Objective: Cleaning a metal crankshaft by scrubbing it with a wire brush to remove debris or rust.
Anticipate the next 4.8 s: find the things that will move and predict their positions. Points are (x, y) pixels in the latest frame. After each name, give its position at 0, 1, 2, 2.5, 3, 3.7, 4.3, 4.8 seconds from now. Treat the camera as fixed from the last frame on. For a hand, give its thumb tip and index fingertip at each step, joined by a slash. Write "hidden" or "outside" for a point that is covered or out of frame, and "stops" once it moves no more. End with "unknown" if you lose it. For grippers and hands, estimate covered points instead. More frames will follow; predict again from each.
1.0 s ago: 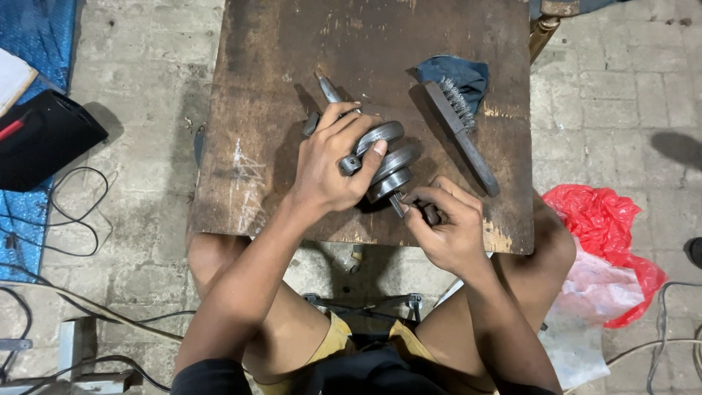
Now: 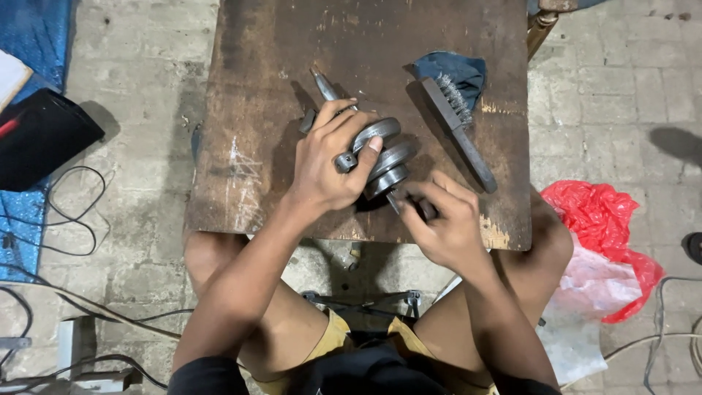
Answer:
right hand: (401, 202)/(401, 200) (400, 197)/(403, 190) (401, 198)/(398, 195) (407, 203)/(402, 203) (405, 198)/(400, 198) (406, 201)/(400, 201) (399, 193)/(411, 179) (395, 198)/(400, 194)

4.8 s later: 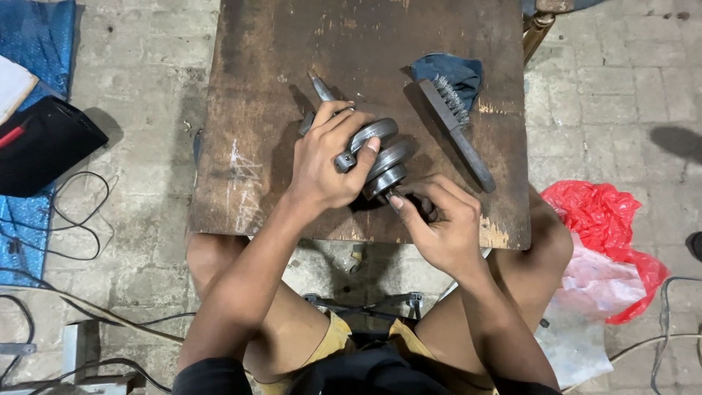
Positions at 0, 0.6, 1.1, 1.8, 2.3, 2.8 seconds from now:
right hand: (394, 195)/(398, 191) (393, 208)/(396, 208) (407, 204)/(415, 194) (402, 204)/(403, 192) (411, 195)/(412, 195) (406, 199)/(412, 193)

